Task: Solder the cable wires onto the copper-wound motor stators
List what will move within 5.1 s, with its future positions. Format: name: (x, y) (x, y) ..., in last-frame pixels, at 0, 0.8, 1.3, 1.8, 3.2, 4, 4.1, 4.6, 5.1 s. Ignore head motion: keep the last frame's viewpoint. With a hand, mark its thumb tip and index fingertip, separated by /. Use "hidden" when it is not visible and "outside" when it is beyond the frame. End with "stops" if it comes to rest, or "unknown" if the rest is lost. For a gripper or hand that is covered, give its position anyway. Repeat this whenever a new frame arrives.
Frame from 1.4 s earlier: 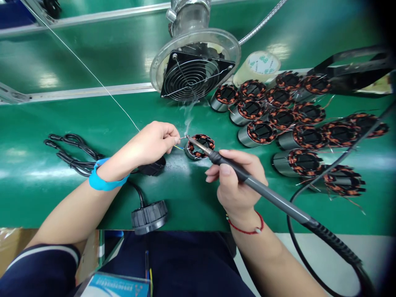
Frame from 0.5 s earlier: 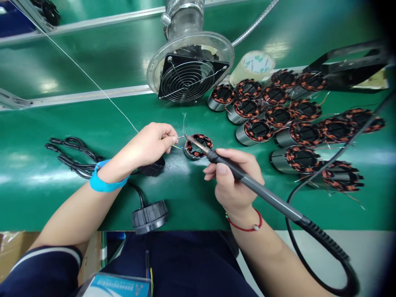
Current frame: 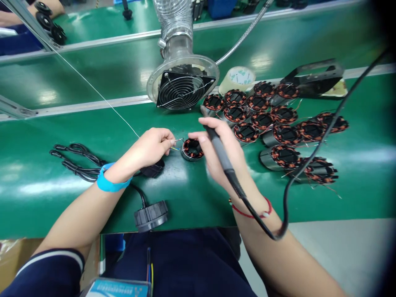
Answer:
soldering iron: (219, 150) (203, 154) (208, 157) (203, 151) (238, 189) (241, 184) (245, 187) (241, 186) (221, 158)
solder wire: (105, 100) (103, 96) (105, 94) (103, 99) (114, 105) (114, 104) (113, 104) (114, 104) (112, 102)
right hand: (199, 138)/(199, 121) (184, 149)/(191, 128) (184, 149)/(195, 128) (187, 147)/(186, 128) (209, 173)/(213, 163) (208, 167)/(211, 154) (211, 170)/(215, 158) (212, 171)/(216, 160) (198, 147)/(196, 131)

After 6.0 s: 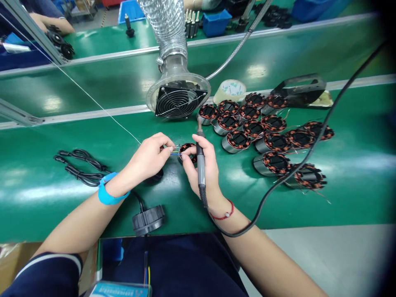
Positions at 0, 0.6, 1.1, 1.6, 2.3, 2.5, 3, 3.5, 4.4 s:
soldering iron: (200, 163) (207, 163) (202, 162) (236, 200) (236, 203) (232, 197) (227, 175) (234, 200) (202, 157)
solder wire: (106, 112) (110, 109) (108, 113) (116, 115) (120, 120) (120, 120) (116, 117) stops
left hand: (171, 148)/(174, 154) (175, 155)/(179, 160) (171, 154)/(174, 161) (172, 156)/(173, 163) (173, 154)/(174, 161) stops
right hand: (185, 156)/(191, 137) (187, 156)/(194, 138) (188, 156)/(189, 138) (208, 185)/(212, 175) (207, 186)/(211, 177) (209, 184)/(212, 172) (201, 161)/(198, 145) (205, 186)/(209, 179) (187, 159)/(187, 138)

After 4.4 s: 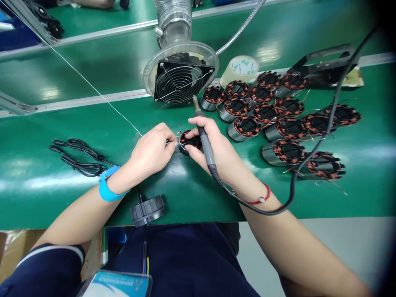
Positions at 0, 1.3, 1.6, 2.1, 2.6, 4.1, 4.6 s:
soldering iron: (205, 144) (195, 150) (195, 150) (201, 149) (197, 150) (200, 151) (208, 149)
black end cap with cable: (147, 171) (151, 159) (155, 161) (156, 159) (154, 163) stops
solder wire: (107, 101) (94, 87) (102, 84) (104, 82) (96, 90) (95, 90) (94, 96)
left hand: (173, 142)/(174, 148) (177, 139)/(170, 141) (185, 140)/(174, 143) (185, 142)/(176, 142) (181, 144)/(174, 146) (186, 143)/(173, 149) (180, 136)/(177, 141)
right hand: (188, 147)/(188, 123) (185, 151)/(180, 129) (184, 151)/(180, 129) (190, 147)/(188, 126) (184, 144)/(180, 129) (189, 144)/(185, 128) (194, 141)/(192, 126)

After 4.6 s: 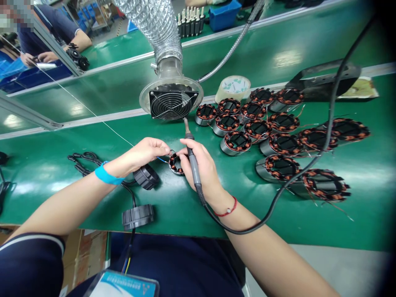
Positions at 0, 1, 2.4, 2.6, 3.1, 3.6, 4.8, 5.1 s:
soldering iron: (194, 163) (193, 165) (170, 171) (179, 179) (189, 178) (186, 171) (178, 170) (211, 173)
copper-wound stator: (178, 163) (178, 164) (172, 166) (176, 167) (181, 166) (180, 165) (133, 124) (133, 124)
black end cap with cable: (147, 177) (141, 177) (138, 180) (135, 183) (139, 185) (141, 183) (126, 145) (126, 145)
solder wire: (101, 120) (86, 120) (91, 115) (93, 117) (94, 123) (94, 126) (98, 123) (89, 129)
left hand: (172, 151)/(169, 155) (155, 158)/(152, 161) (154, 168)/(152, 163) (152, 173)/(152, 173) (166, 168)/(160, 172) (163, 159)/(160, 168) (145, 136)/(160, 139) (155, 177)/(151, 185)
right hand: (183, 156)/(179, 142) (182, 158)/(177, 145) (158, 165)/(155, 151) (165, 170)/(162, 158) (178, 173)/(175, 158) (175, 170)/(173, 152) (163, 168)/(160, 151) (199, 166)/(193, 155)

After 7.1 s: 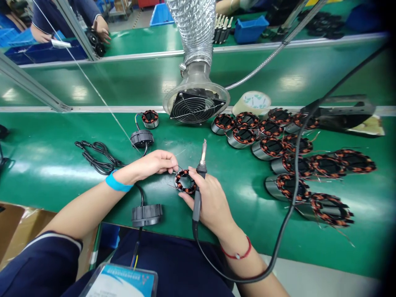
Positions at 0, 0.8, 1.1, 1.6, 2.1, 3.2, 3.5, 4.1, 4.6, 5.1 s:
soldering iron: (199, 187) (208, 187) (217, 183) (234, 194) (203, 178) (214, 183) (236, 204) (244, 215) stops
copper-wound stator: (186, 182) (195, 179) (203, 176) (195, 177) (195, 177) (198, 175) (202, 175) stops
black end cap with cable: (147, 214) (147, 214) (149, 213) (164, 188) (164, 191) (167, 188) (165, 183) stops
solder wire: (111, 112) (111, 112) (111, 112) (111, 112) (111, 112) (123, 115) (125, 115) (130, 117) (132, 119) (133, 120)
left hand: (180, 165)/(175, 170) (183, 180)/(183, 185) (129, 227)/(155, 223) (170, 171)/(174, 179) (170, 170)/(174, 167) (184, 168)/(182, 175) (183, 165)/(181, 169) (182, 162)/(185, 167) stops
right hand: (181, 191)/(185, 172) (190, 187)/(196, 168) (199, 185)/(207, 162) (211, 186)/(220, 170) (182, 172)/(186, 153) (191, 176)/(205, 159) (215, 184)/(221, 166) (215, 194)/(222, 187) (214, 194)/(220, 187) (216, 196)/(225, 186)

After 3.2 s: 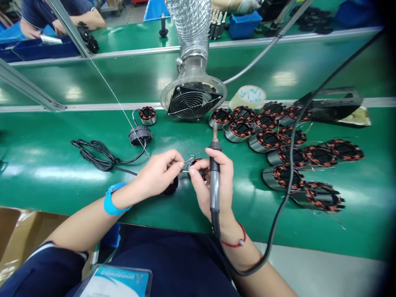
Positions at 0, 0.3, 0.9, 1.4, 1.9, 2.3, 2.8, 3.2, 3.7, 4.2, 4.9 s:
soldering iron: (214, 176) (236, 195) (244, 205) (241, 204) (244, 206) (229, 185) (208, 172) (210, 174) (215, 172) (213, 167) (237, 219)
black end cap with cable: (167, 183) (165, 179) (166, 176) (167, 176) (167, 175) (166, 174) (167, 176) (167, 177) (168, 180) stops
solder wire: (121, 108) (123, 110) (129, 112) (131, 114) (132, 115) (131, 113) (122, 109) (121, 110) (137, 107) (130, 113) (137, 118)
left hand: (184, 163)/(181, 169) (182, 160)/(181, 165) (181, 157)/(184, 162) (181, 156)/(183, 161) (182, 155)/(184, 160) (185, 154)/(184, 159) (185, 155)/(184, 160) (182, 151)/(180, 154) (187, 163)/(190, 168) (181, 159)/(180, 165) (177, 162)/(177, 168)
right hand: (191, 170)/(204, 153) (215, 177)/(220, 158) (215, 187)/(222, 179) (214, 187)/(220, 180) (216, 189)/(224, 178) (210, 169)/(210, 152) (194, 167)/(194, 151) (194, 165)/(202, 149) (195, 166)/(207, 150) (200, 160)/(203, 143) (209, 198)/(215, 192)

